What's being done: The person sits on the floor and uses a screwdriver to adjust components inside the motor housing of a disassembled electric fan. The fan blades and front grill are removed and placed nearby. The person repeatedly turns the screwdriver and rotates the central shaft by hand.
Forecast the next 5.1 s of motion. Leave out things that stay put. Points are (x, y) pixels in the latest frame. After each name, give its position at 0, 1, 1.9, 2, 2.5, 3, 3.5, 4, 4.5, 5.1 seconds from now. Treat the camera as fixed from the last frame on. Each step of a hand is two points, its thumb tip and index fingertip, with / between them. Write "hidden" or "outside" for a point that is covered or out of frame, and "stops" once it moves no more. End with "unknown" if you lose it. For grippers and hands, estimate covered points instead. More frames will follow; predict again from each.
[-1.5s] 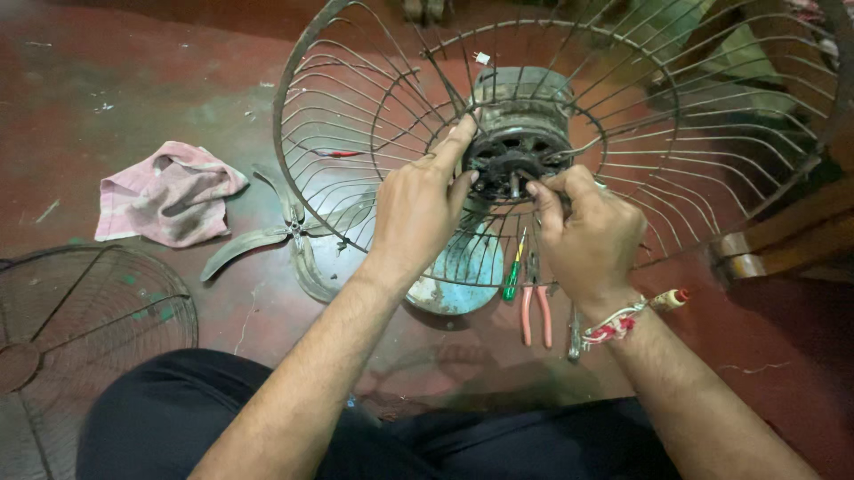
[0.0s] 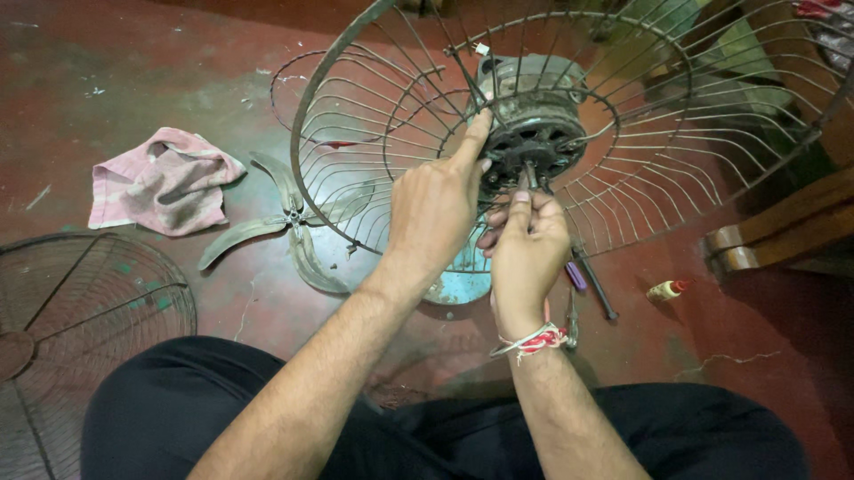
right hand: (520, 193)/(514, 197) (531, 189)/(517, 190) (526, 188)/(513, 190) (530, 195)/(514, 199) (536, 173)/(532, 172) (526, 189)/(508, 194) (540, 191)/(521, 194) (528, 192)/(515, 193) (521, 193)/(505, 197) (530, 187)/(510, 194)

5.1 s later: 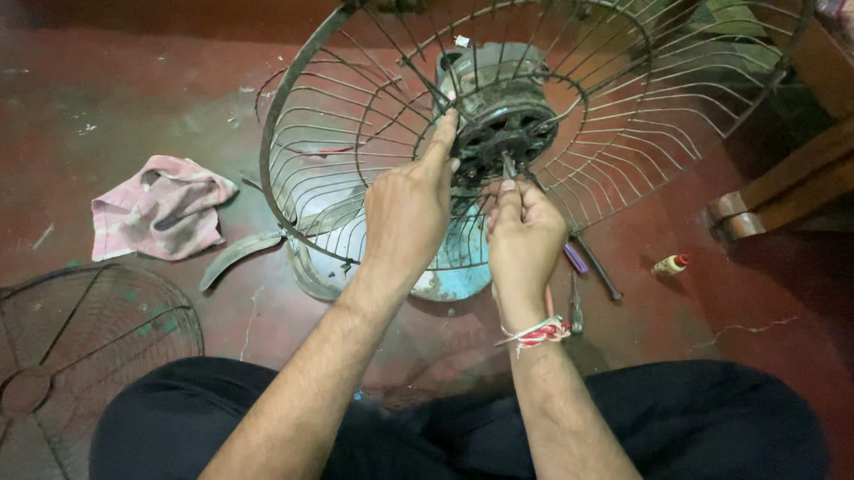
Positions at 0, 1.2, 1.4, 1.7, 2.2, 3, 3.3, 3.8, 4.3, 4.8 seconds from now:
electric fan motor with rear wire grill: (502, 115) (498, 115) (498, 112) (496, 115) (500, 117) (499, 116) (497, 121) (493, 118) (481, 113) (479, 115)
thin dark screwdriver: hidden hidden (475, 291) hidden hidden (456, 273) hidden hidden hidden hidden
left hand: (448, 165)/(450, 109) (450, 167)/(449, 107) (446, 164)/(447, 104) (447, 165)/(448, 108) (444, 164)/(448, 110) (449, 163)/(449, 109) (437, 160)/(437, 99) (451, 160)/(431, 96) (467, 160)/(455, 137) (489, 177)/(458, 189)
right hand: (505, 179)/(487, 188) (505, 176)/(494, 173) (501, 181)/(484, 185) (494, 184)/(478, 190) (501, 182)/(483, 190) (490, 186)/(472, 189) (519, 214)/(501, 217) (540, 174)/(537, 160) (535, 155)/(523, 152) (541, 162)/(527, 157)

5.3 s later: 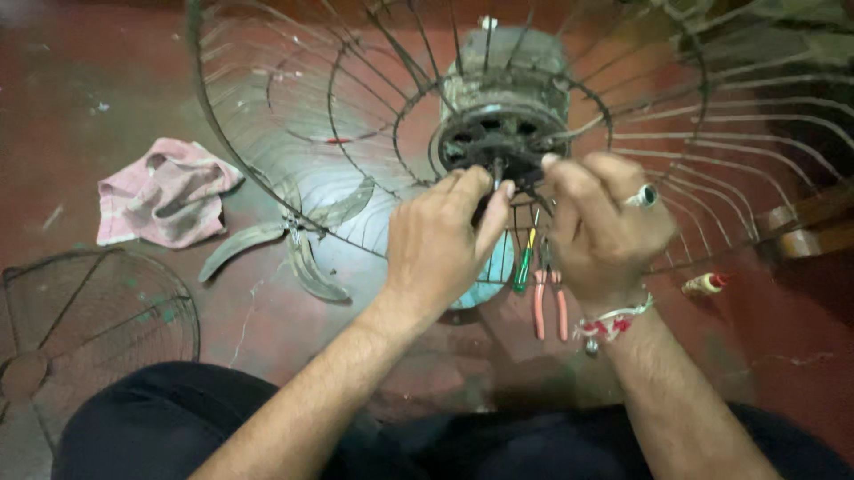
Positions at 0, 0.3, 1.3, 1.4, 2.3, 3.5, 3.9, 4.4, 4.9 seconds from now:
left hand: (508, 191)/(484, 195) (507, 192)/(484, 198) (499, 190)/(476, 192) (497, 187)/(476, 183) (492, 187)/(469, 187) (500, 189)/(478, 182) stops
right hand: (563, 168)/(553, 171) (566, 176)/(554, 169) (565, 164)/(571, 165) (557, 180)/(550, 156) (536, 197)/(526, 176) (536, 193)/(531, 180) (537, 199)/(528, 184) (546, 199)/(537, 180) (538, 199)/(527, 179)

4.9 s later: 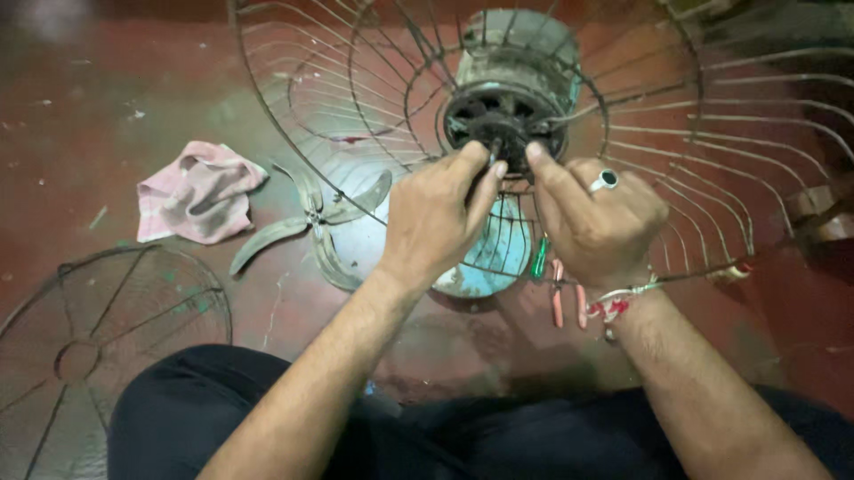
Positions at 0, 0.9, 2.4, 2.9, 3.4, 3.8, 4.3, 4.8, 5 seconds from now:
left hand: (502, 173)/(480, 172) (507, 176)/(479, 181) (517, 180)/(485, 174) (512, 177)/(494, 175) (509, 178)/(490, 178) (513, 180)/(495, 176) (515, 180)/(498, 177) (507, 174)/(490, 168) (505, 172)/(491, 169)
right hand: (540, 181)/(527, 161) (540, 182)/(530, 160) (544, 172)/(529, 154) (542, 158)/(533, 138) (530, 145)/(519, 126) (535, 145)/(527, 132) (546, 170)/(531, 153) (535, 160)/(525, 148) (533, 168)/(524, 153)

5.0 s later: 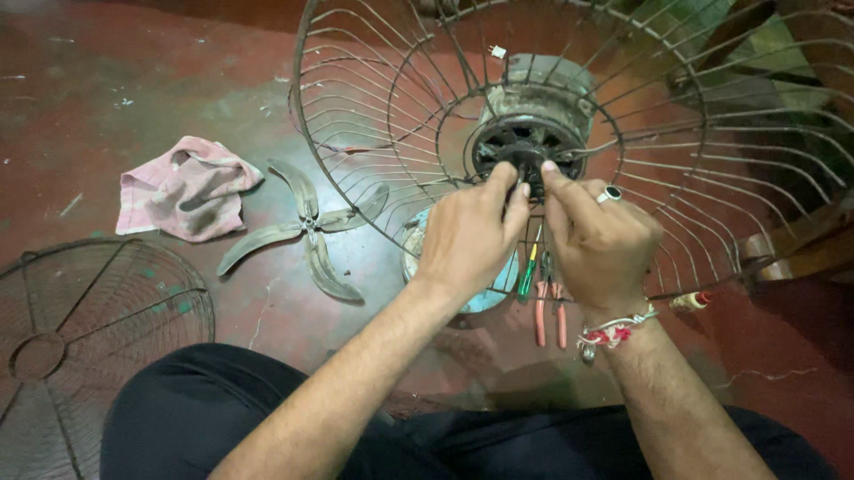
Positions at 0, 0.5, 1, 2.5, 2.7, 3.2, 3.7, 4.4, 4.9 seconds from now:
right hand: (550, 190)/(545, 176) (556, 190)/(550, 172) (556, 201)/(553, 187) (553, 194)/(552, 177) (555, 193)/(552, 176) (552, 192)/(550, 173) (560, 175)/(558, 162) (548, 182)/(547, 177) (552, 191)/(547, 180)

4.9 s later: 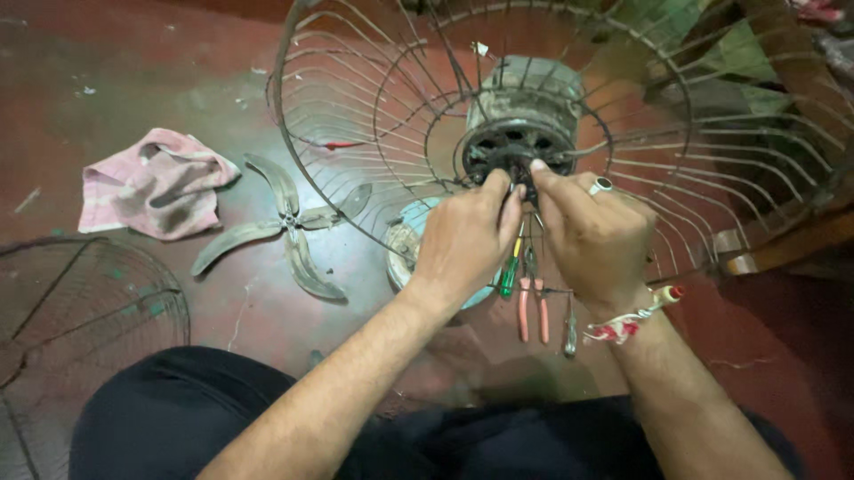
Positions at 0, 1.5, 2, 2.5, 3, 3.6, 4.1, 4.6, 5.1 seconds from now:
left hand: (521, 195)/(503, 199) (524, 201)/(505, 199) (520, 203)/(505, 204) (522, 205)/(505, 206) (521, 204)/(498, 205) (493, 180)/(466, 121) (492, 175)/(471, 130) (484, 180)/(471, 141) (482, 185)/(472, 147)
right hand: (547, 190)/(542, 179) (541, 184)/(526, 165) (537, 190)/(521, 170) (536, 181)/(526, 166) (544, 175)/(535, 157) (540, 172)/(538, 157) (549, 179)/(547, 161) (544, 177)/(547, 168) (542, 175)/(540, 171)

